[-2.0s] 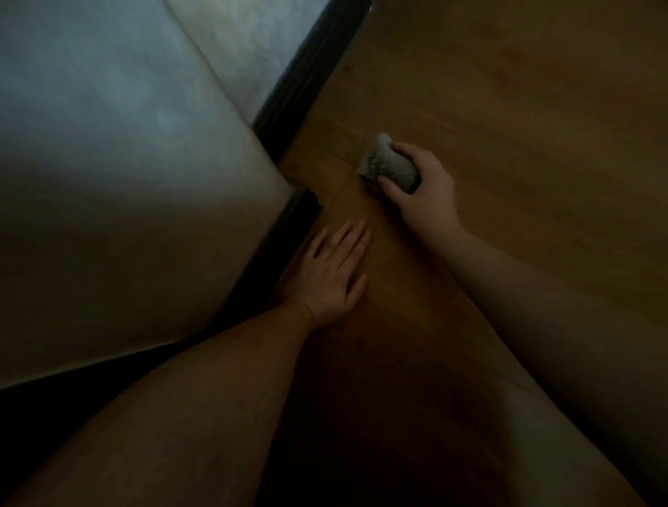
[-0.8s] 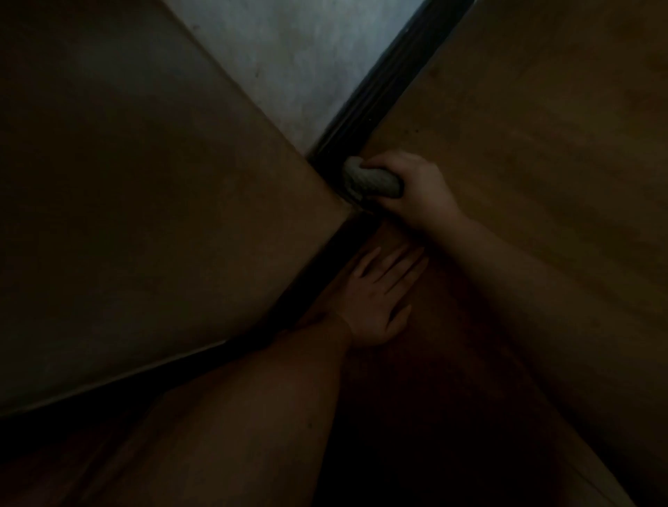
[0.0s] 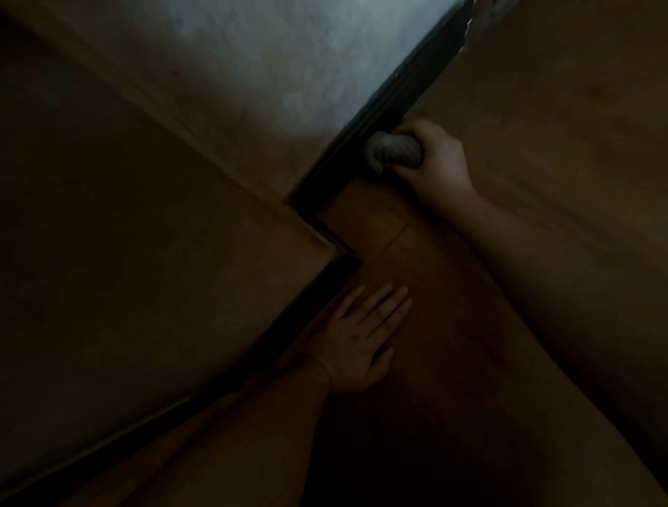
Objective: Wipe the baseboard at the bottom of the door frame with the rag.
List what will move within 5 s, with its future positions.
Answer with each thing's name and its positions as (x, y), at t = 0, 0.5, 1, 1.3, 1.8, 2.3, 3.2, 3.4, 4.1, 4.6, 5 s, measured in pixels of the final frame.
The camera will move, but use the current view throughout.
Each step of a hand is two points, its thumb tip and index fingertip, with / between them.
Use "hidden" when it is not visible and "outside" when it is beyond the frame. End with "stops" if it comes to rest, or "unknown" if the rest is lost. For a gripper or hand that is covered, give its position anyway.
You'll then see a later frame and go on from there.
gray textured rag: (392, 151) (475, 63) (485, 30) (435, 91) (355, 186) (373, 190) (433, 66) (393, 116) (332, 199) (422, 138) (481, 10)
right hand: (390, 166)/(395, 135) (467, 77)/(486, 54) (482, 44)/(493, 22) (428, 108)/(438, 80) (355, 205)/(359, 171) (374, 206)/(369, 177) (424, 90)/(440, 49) (385, 141)/(396, 101) (332, 220)/(328, 189) (416, 158)/(422, 124) (478, 27)/outside

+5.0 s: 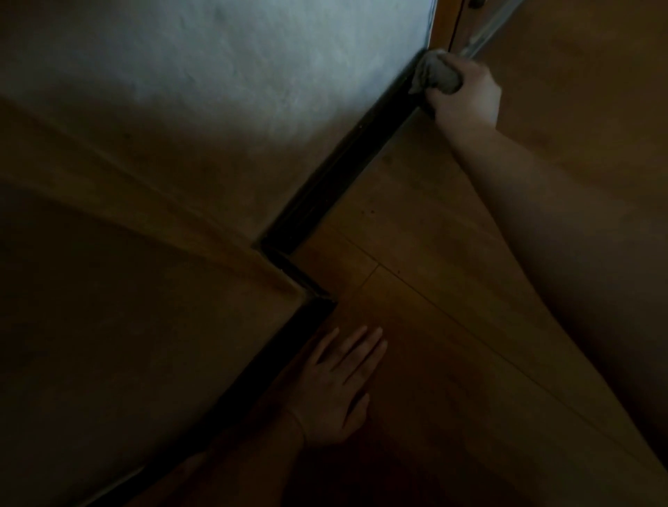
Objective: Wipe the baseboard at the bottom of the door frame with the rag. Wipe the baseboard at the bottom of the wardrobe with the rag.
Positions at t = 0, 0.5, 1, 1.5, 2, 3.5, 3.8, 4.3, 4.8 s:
gray textured rag: (435, 73) (355, 150) (292, 236) (385, 252) (471, 341) (526, 416) hidden hidden hidden
left hand: (367, 391)/(379, 338) (366, 392)/(379, 339) (367, 390)/(378, 339) (364, 388)/(377, 337) (362, 388)/(374, 336) (395, 410)/(390, 340) outside unknown
right hand: (434, 87)/(444, 52) (356, 174)/(354, 140) (299, 263)/(285, 231) (384, 279)/(383, 239) (457, 358)/(501, 319) (507, 440)/(531, 411) unknown

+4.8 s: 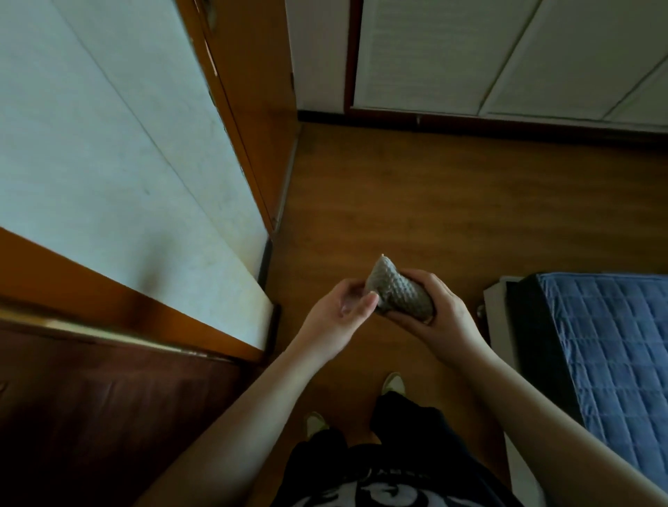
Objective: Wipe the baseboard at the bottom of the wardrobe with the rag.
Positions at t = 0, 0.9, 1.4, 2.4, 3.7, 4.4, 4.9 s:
gray textured rag: (397, 290) (476, 194) (414, 113) (439, 4) outside outside outside
left hand: (377, 289)/(375, 288) (481, 212)/(459, 179) (407, 109)/(400, 108) outside/(432, 3) outside outside outside
right hand: (387, 314)/(397, 272) (480, 196)/(488, 181) (429, 90)/(416, 105) outside/(433, 6) outside outside outside

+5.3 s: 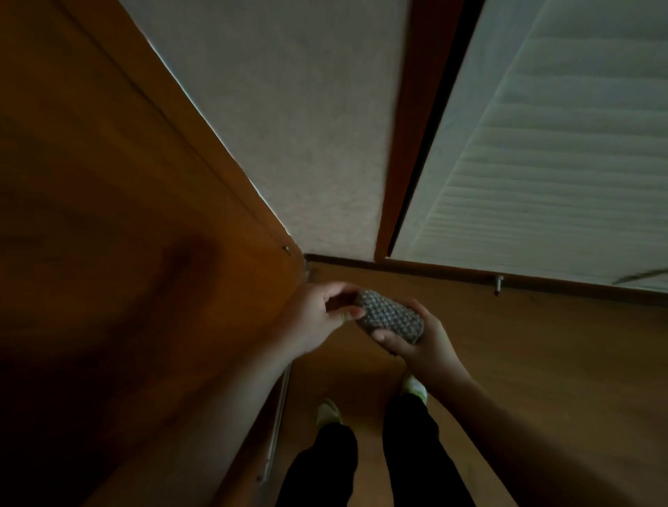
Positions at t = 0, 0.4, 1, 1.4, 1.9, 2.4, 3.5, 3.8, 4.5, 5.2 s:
gray textured rag: (388, 316) (386, 295) (347, 293) (335, 280) (313, 269) (312, 266) (334, 274) (313, 268) (316, 265) (368, 273)
left hand: (363, 309)/(365, 288) (366, 289)/(366, 271) (331, 324)/(319, 301) (328, 334)/(317, 300) (327, 327)/(316, 295) stops
right hand: (371, 335)/(383, 305) (377, 310)/(383, 285) (344, 300)/(351, 288) (332, 285)/(339, 274) (312, 275)/(317, 265) (313, 270)/(321, 264) (330, 278)/(340, 268) (311, 272)/(318, 262) (315, 267)/(319, 260) (364, 276)/(371, 269)

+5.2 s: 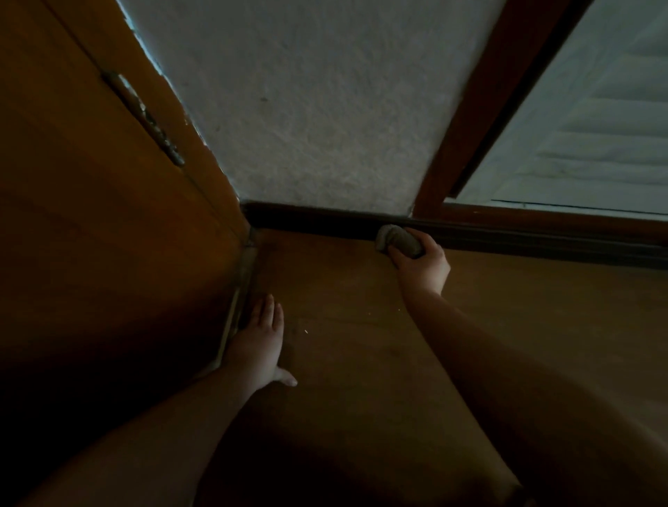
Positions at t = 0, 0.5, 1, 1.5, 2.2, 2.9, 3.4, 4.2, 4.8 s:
gray textured rag: (399, 240) (332, 230) (248, 205) (375, 220) (446, 277) (394, 250) (506, 261) (393, 256) (470, 251)
left hand: (297, 380)/(279, 300) (293, 381)/(275, 300) (290, 378)/(273, 298) (299, 379)/(281, 299) (386, 383)/(376, 293) (385, 378)/(378, 293) (385, 379)/(380, 292) stops
right hand: (390, 246)/(405, 231) (324, 238)/(343, 222) (248, 212)/(258, 203) (371, 226)/(386, 217) (438, 286)/(458, 266) (391, 258)/(404, 240) (501, 273)/(517, 255) (389, 268)/(403, 248) (465, 259)/(479, 241)

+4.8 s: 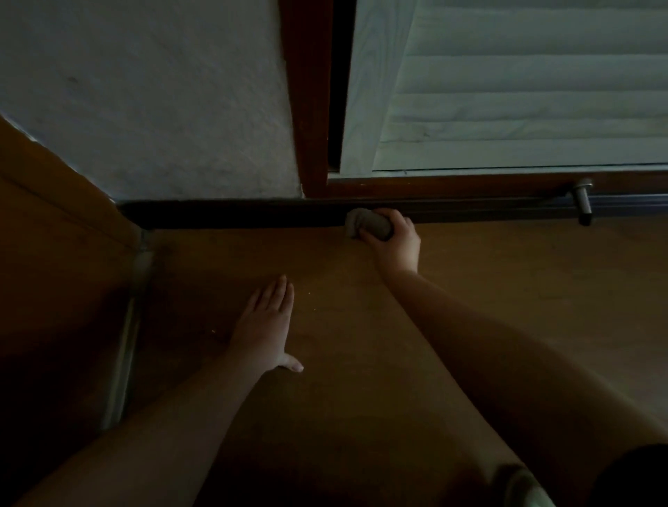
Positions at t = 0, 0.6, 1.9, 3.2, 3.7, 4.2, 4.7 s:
gray textured rag: (368, 224) (483, 222) (453, 202) (419, 228) (505, 225) (537, 224) (441, 223)
left hand: (306, 362)/(292, 276) (345, 355)/(338, 279) (343, 354)/(338, 280) (417, 329)/(387, 265) (423, 334)/(400, 260) stops
right hand: (364, 233)/(376, 213) (475, 226)/(490, 217) (447, 210)/(463, 195) (418, 238)/(429, 219) (501, 235)/(515, 217) (535, 233)/(549, 222) (439, 232)/(450, 211)

